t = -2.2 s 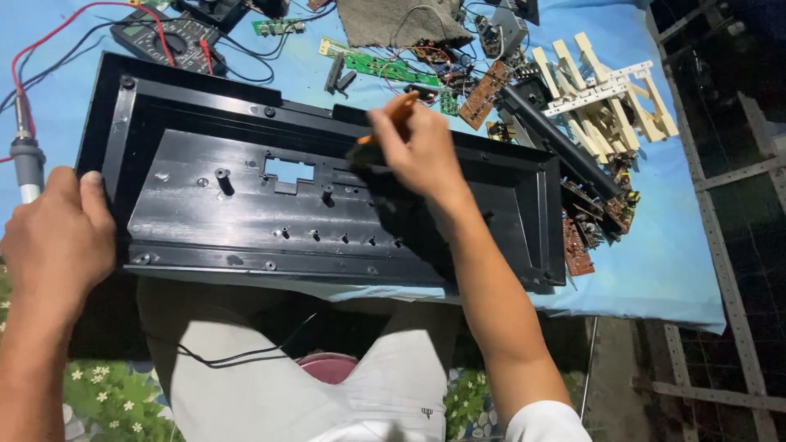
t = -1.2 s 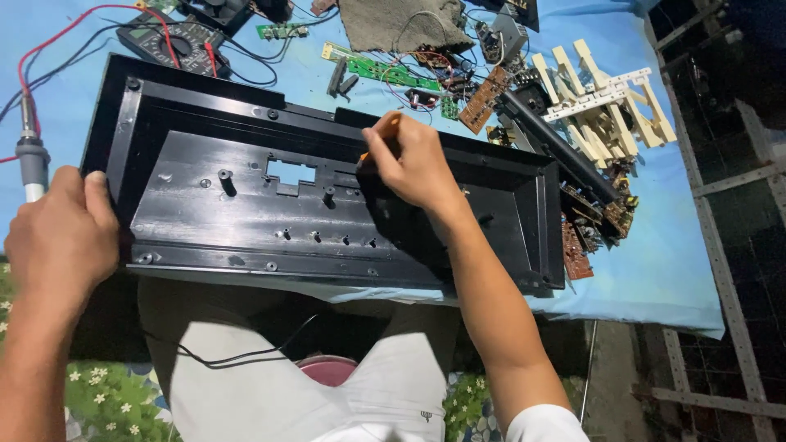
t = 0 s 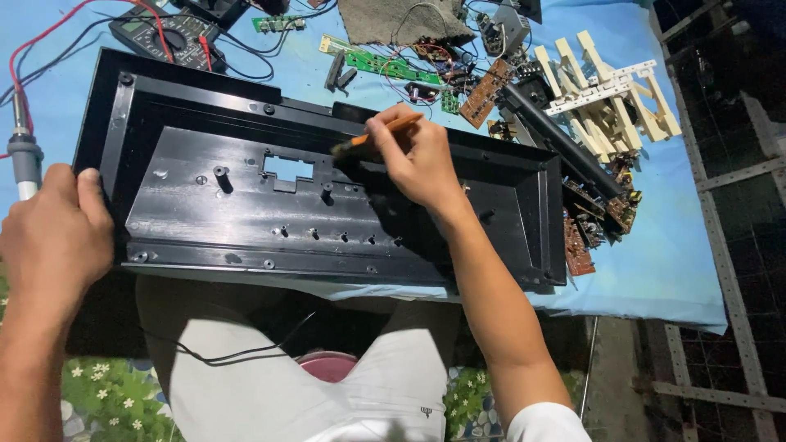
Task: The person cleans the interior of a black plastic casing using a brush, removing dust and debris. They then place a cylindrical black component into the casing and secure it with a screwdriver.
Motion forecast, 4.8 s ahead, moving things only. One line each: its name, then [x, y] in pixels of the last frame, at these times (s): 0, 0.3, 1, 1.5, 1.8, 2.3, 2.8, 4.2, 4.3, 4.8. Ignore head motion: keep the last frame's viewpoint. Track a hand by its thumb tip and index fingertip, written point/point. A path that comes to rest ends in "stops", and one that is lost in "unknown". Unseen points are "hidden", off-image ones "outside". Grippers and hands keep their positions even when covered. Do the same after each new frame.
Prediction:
orange-handled paintbrush: [372, 136] [376, 136] [366, 129] [338, 139] [334, 141] [311, 161] [313, 149] [289, 196] [306, 157] [322, 171]
right hand: [373, 126]/[371, 138] [378, 125]/[375, 137] [358, 121]/[358, 131] [332, 131]/[331, 140] [330, 129]/[331, 137] [309, 144]/[309, 155] [299, 150]/[298, 155] [280, 180]/[279, 192] [291, 160]/[286, 170] [311, 165]/[307, 172]

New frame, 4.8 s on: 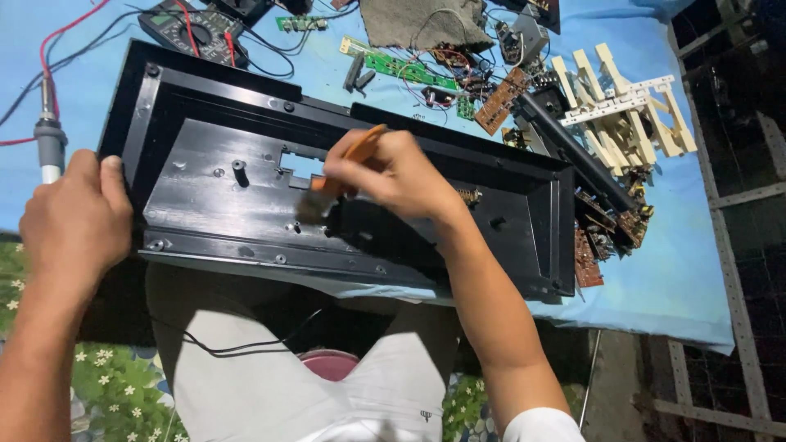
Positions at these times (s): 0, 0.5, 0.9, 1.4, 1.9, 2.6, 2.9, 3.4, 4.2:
orange-handled paintbrush: [340, 169] [342, 146] [346, 156] [368, 156] [382, 137] [382, 125] [379, 125] [356, 144] [514, 181]
right hand: [331, 163]/[325, 170] [330, 150]/[328, 152] [341, 162]/[334, 160] [345, 158]/[353, 172] [362, 130]/[367, 138] [359, 119]/[365, 132] [359, 118]/[357, 128] [348, 137]/[343, 143] [512, 167]/[491, 176]

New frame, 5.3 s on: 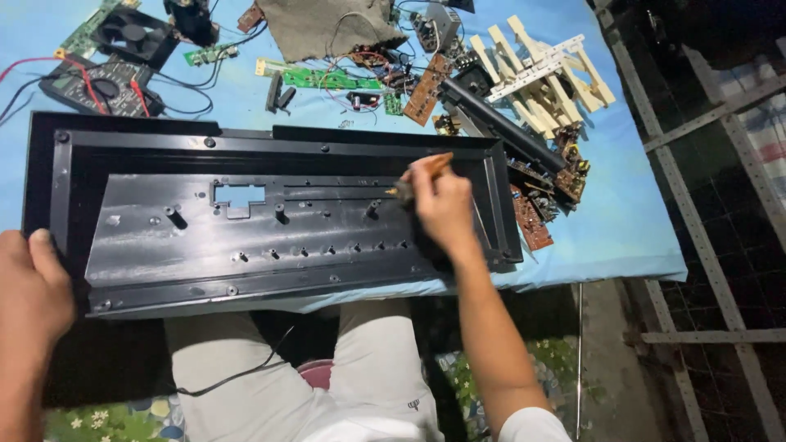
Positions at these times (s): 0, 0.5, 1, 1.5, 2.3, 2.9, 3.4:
orange-handled paintbrush: [420, 176] [401, 162] [394, 138] [335, 151] [298, 153] [271, 154] [287, 143]
right hand: [418, 169]/[406, 181] [397, 152]/[390, 165] [382, 133]/[376, 145] [330, 142]/[327, 157] [289, 143]/[287, 154] [265, 145]/[264, 164] [276, 136]/[275, 149]

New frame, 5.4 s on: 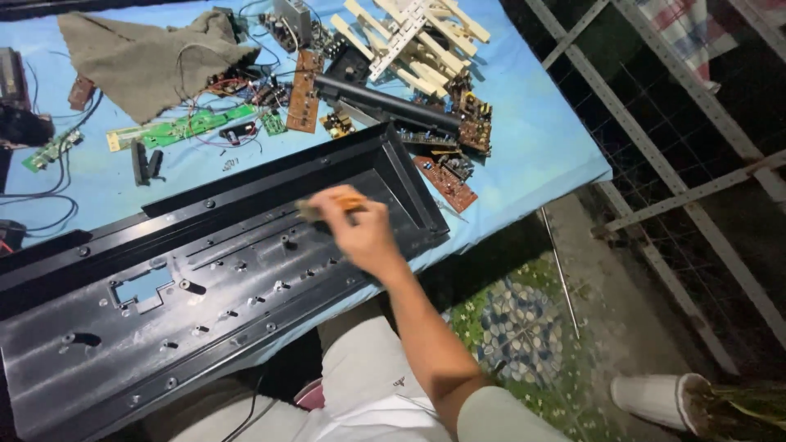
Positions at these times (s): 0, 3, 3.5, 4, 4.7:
orange-handled paintbrush: [334, 205] [319, 261] [273, 291] [238, 300] [229, 281]
right hand: [323, 199]/[312, 209] [324, 243]/[322, 264] [269, 288]/[268, 303] [238, 300]/[239, 311] [231, 280]/[229, 290]

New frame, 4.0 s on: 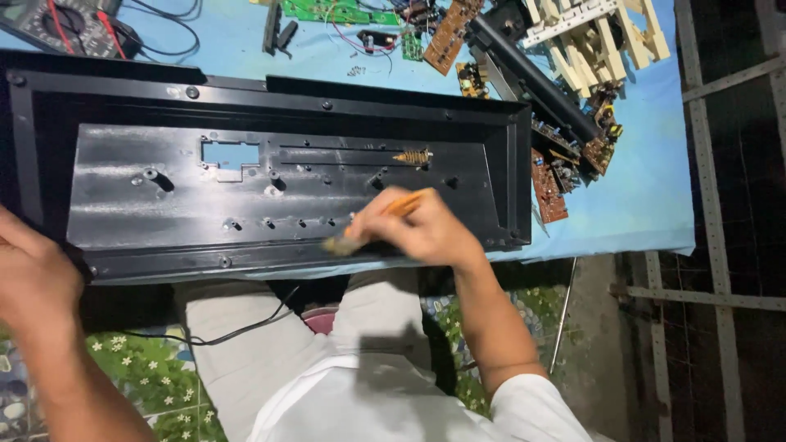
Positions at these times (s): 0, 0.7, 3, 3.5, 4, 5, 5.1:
orange-handled paintbrush: [373, 222] [369, 197] [546, 205] stops
black cylindrical component: [536, 81] [536, 81] [547, 81] [535, 60] [477, 61] [292, 153] [289, 153]
right hand: [366, 220]/[358, 230] [360, 195]/[351, 204] [576, 134]/[592, 119] [554, 94]/[566, 77] [518, 99]/[525, 72] [352, 164]/[347, 137] [348, 166]/[345, 140]

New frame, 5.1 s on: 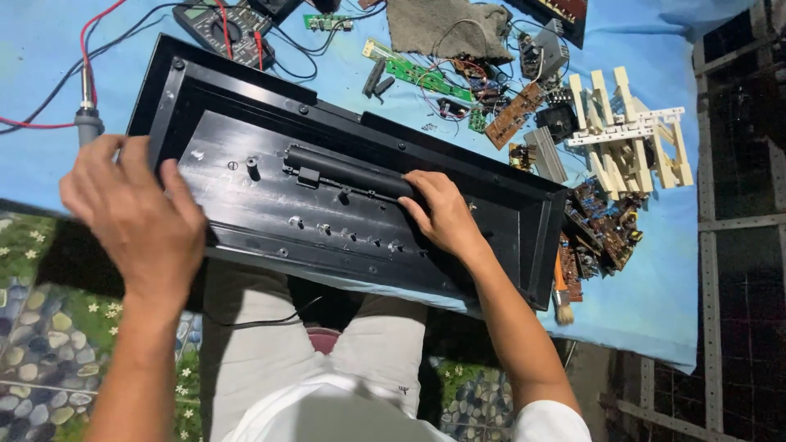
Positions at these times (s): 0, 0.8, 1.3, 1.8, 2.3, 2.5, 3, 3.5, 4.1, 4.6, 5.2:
black cylindrical component: [357, 176] [356, 176] [378, 180] [389, 186] [382, 183] [380, 183] [376, 181] stops
left hand: [163, 157]/[145, 145] [341, 209]/[333, 167] [325, 205]/[332, 168] [319, 187]/[336, 159] [313, 181]/[340, 157] [307, 187]/[338, 159] [280, 192]/[302, 144] [259, 185]/[295, 152] [321, 174]/[350, 154] [318, 174]/[335, 165] [320, 176]/[342, 162]
right hand: [401, 200]/[406, 178] [401, 196]/[402, 174] [449, 209]/[457, 180] [467, 221]/[474, 198] [454, 217]/[462, 195] stops

